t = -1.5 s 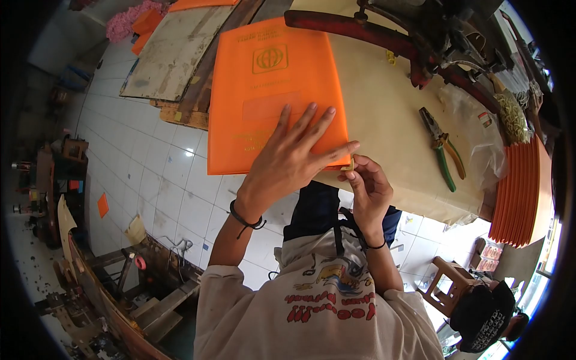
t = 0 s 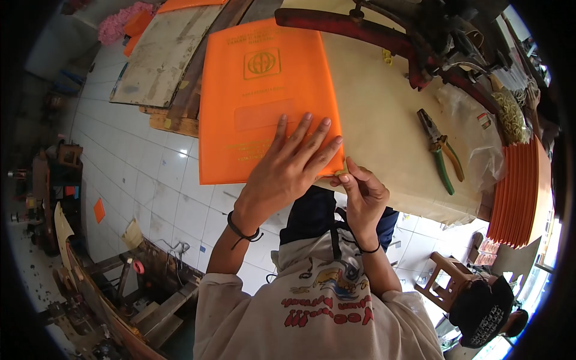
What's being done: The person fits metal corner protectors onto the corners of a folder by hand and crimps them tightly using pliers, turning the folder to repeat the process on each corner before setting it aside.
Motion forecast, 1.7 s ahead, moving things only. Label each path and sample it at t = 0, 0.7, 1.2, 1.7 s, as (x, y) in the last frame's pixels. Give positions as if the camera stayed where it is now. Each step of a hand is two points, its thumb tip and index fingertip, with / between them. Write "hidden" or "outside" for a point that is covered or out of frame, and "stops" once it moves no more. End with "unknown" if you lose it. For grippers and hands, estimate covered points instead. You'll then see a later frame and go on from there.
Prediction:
small gold metal corner protector: (343, 170) (341, 171) (360, 197) (369, 220)
left hand: (316, 168)/(337, 136) (317, 169)/(336, 137) (354, 201)/(357, 185) (361, 216)/(369, 208)
right hand: (340, 176)/(343, 162) (343, 175)/(342, 165) (360, 203)/(371, 194) (367, 230)/(384, 224)

